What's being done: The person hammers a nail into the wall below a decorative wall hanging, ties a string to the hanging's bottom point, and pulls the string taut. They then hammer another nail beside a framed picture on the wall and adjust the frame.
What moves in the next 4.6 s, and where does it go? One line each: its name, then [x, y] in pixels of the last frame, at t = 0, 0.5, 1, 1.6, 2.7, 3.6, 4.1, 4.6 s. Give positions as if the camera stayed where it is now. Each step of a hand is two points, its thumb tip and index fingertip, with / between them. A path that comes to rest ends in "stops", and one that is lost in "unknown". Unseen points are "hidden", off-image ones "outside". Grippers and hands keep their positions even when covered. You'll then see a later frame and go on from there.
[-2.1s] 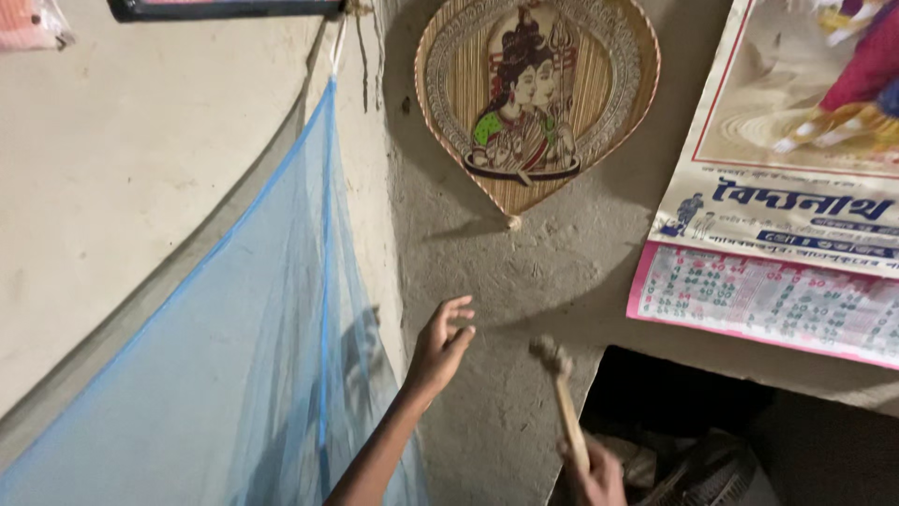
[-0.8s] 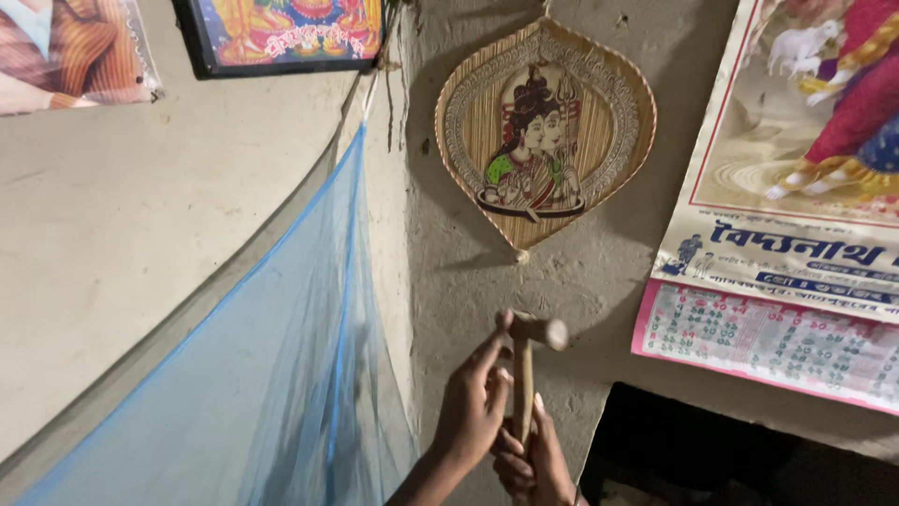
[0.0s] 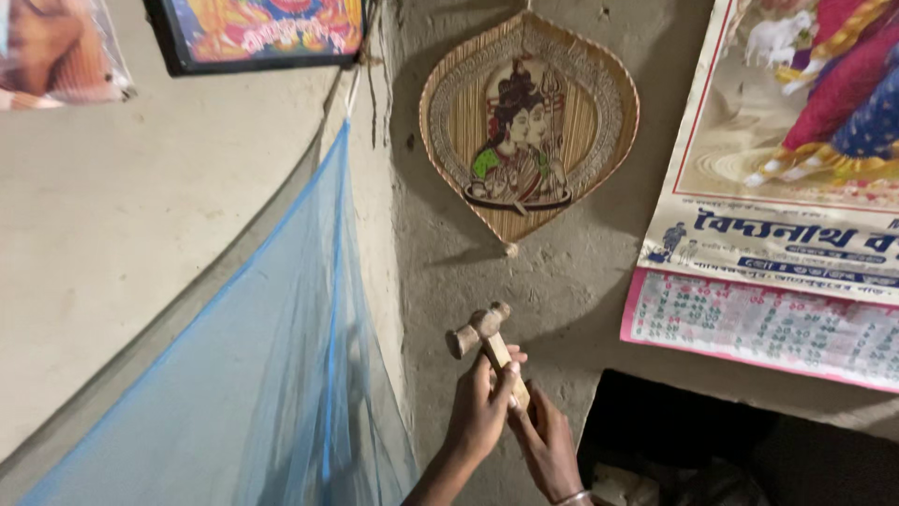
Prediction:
wooden-handled ball-peen hammer: [513, 381] [557, 348] [578, 334] [561, 328] [539, 350] [569, 319] [586, 328] [575, 325]
left hand: [514, 363]/[515, 352] [480, 329]/[484, 320] [494, 278]/[493, 247] [451, 283]/[454, 244] [485, 310]/[494, 280] [500, 311]/[464, 247] [502, 311]/[466, 248] [488, 302]/[439, 245]
right hand: [515, 403]/[515, 399] [543, 359]/[561, 367] [570, 350]/[583, 335] [549, 341]/[553, 351] [533, 359]/[549, 356] [562, 329]/[574, 333] [580, 338]/[591, 348] [567, 335]/[581, 345]

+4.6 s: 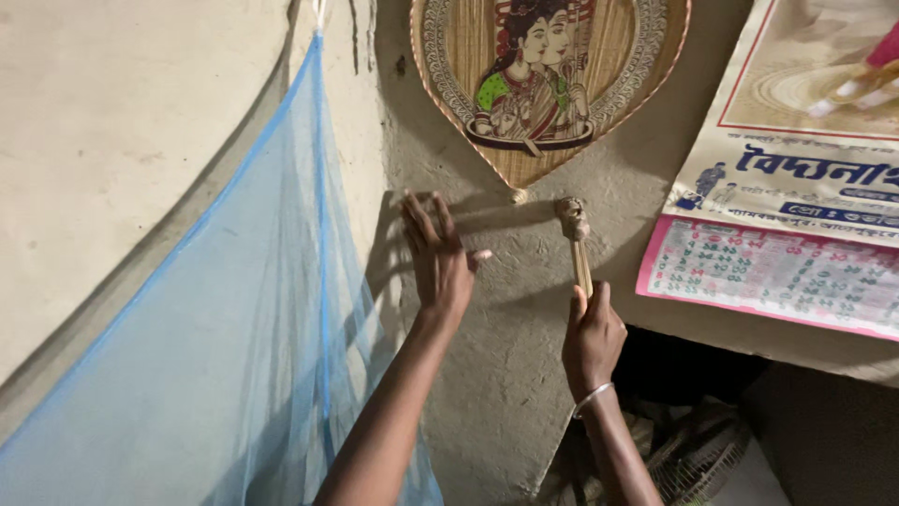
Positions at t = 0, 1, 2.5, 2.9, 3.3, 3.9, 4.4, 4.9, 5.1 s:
wooden-handled ball-peen hammer: [584, 278] [518, 278] [575, 269] [574, 269] [575, 284] [576, 272] [576, 286] [546, 376] [534, 389]
left hand: [489, 254]/[435, 192] [442, 246]/[405, 208] [442, 255]/[406, 212] [445, 267]/[411, 214] [503, 268]/[440, 188] [503, 271]/[439, 193] [501, 269]/[440, 191] [491, 280]/[482, 251] [524, 320]/[524, 290]
right hand: [575, 290]/[590, 299] [513, 291]/[532, 289] [568, 279]/[584, 286] [565, 280]/[580, 290] [569, 294]/[582, 300] [571, 286]/[587, 292] [580, 300]/[573, 314] [551, 369]/[554, 403] [538, 381]/[545, 417]

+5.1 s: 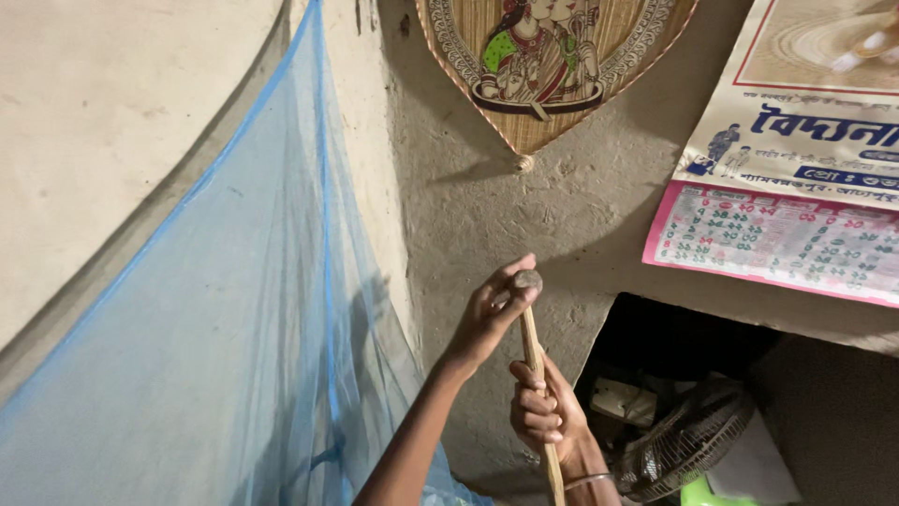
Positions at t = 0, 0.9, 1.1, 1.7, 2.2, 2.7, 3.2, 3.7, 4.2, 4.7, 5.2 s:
wooden-handled ball-peen hammer: [534, 357] [562, 322] [578, 296] [563, 286] [565, 288] [566, 287] [568, 287] [570, 287] [563, 293] [557, 295] [557, 299]
thin cream string: [524, 163] [524, 163] [524, 163] [520, 164] [520, 167] [508, 166] [497, 179] [512, 187] [508, 201] [514, 199] [526, 206]
left hand: [524, 289]/[527, 260] [488, 229]/[489, 226] [504, 185]/[497, 169] [502, 170]/[504, 164] [513, 173]/[512, 170] [495, 161]/[493, 166] [479, 195]/[478, 197] [505, 174]/[497, 173] [492, 222]/[485, 219] [519, 188]/[505, 182] [514, 216]/[512, 215]
right hand: [538, 350]/[543, 384] [556, 332]/[563, 340] [568, 308]/[589, 313] [555, 296]/[572, 302] [553, 300]/[569, 303] [555, 301]/[569, 300] [557, 301]/[571, 298] [558, 300]/[569, 295] [552, 307]/[562, 300] [547, 306]/[558, 305] [547, 312]/[559, 310]

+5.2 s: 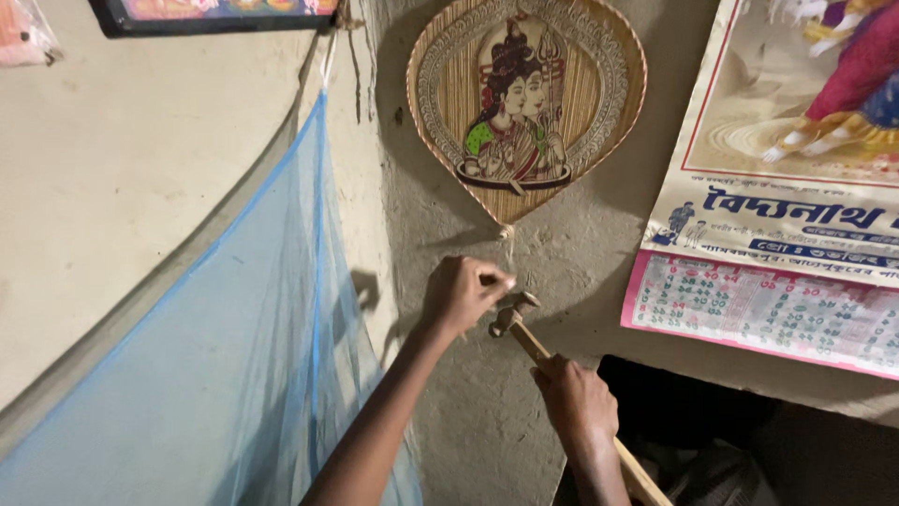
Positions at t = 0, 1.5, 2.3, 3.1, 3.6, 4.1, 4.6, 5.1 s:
thin cream string: [510, 270] [496, 286] [507, 289] [486, 309] [493, 310] [466, 319] [475, 325] [475, 328]
left hand: [499, 279]/[498, 277] [504, 255]/[490, 250] [504, 254]/[494, 250] [503, 252]/[499, 249] [493, 275]/[484, 264] [476, 239]/[473, 242] [513, 254]/[505, 256] [492, 270]/[481, 281]

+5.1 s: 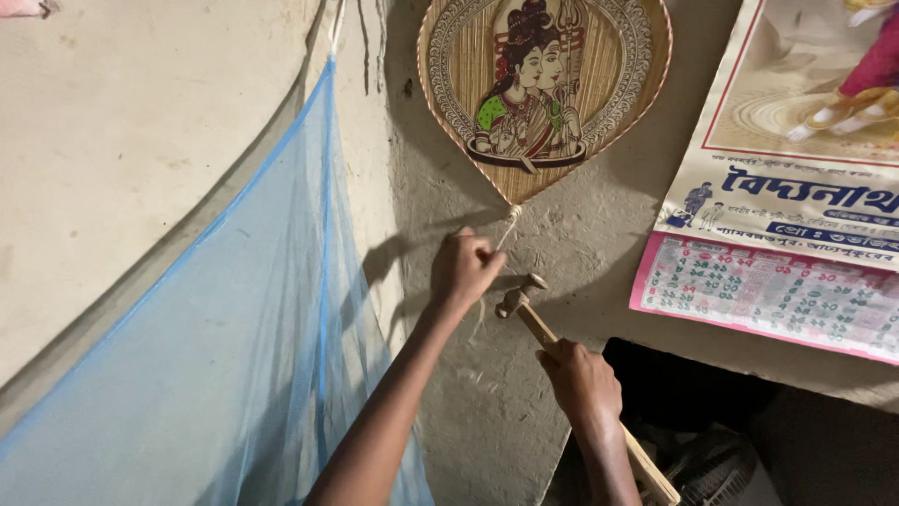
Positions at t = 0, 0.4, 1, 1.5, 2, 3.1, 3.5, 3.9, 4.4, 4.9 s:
wooden-handled ball-peen hammer: [551, 343] [551, 342] [550, 342] [555, 348] [499, 397] [538, 437] [538, 389] [529, 400] [541, 445] [555, 391]
thin cream string: [480, 309] [491, 305] [468, 303] [463, 350] [478, 372] [515, 405] [499, 392] [490, 423] [513, 342] [450, 347]
left hand: [499, 251]/[488, 262] [513, 232]/[508, 237] [483, 271]/[481, 277] [451, 398]/[452, 409] outside [513, 380]/[513, 373] [491, 407]/[494, 403] [476, 450]/[485, 436] [517, 350]/[523, 346] [455, 365]/[457, 359]
right hand: [540, 356]/[554, 351] [539, 356]/[553, 352] [539, 355]/[560, 351] [541, 360]/[559, 361] [482, 395]/[477, 405] [516, 433]/[517, 448] [512, 391]/[509, 382] [503, 398]/[507, 414] [517, 442]/[520, 447] [527, 390]/[527, 378]

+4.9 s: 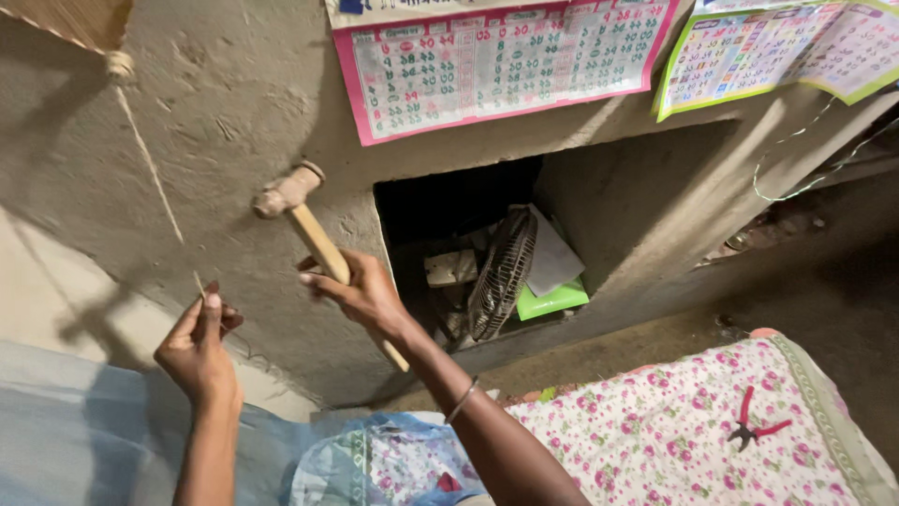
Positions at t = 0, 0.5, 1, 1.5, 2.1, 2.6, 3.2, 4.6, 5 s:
wooden-handled ball-peen hammer: [334, 263] [260, 233] [260, 241] [281, 192] [283, 141] [280, 142] [305, 134] [306, 123] [308, 131]
thin cream string: [197, 278] [273, 301] [217, 235] [157, 242] [200, 249] [161, 227] [148, 226] [204, 255] [174, 238]
left hand: [214, 296]/[217, 286] [271, 322]/[278, 309] [120, 120]/[135, 102] [110, 113]/[125, 110] [137, 74]/[142, 75] [116, 85]/[119, 83] [110, 78]/[113, 75] [127, 107]/[130, 109] [89, 72]/[97, 77]
right hand: [301, 279]/[300, 265] [214, 253]/[230, 240] [213, 261]/[226, 254] [257, 196]/[275, 207] [256, 147]/[292, 152] [251, 147]/[295, 156] [274, 134]/[313, 144] [276, 129]/[317, 140] [282, 132]/[319, 142]

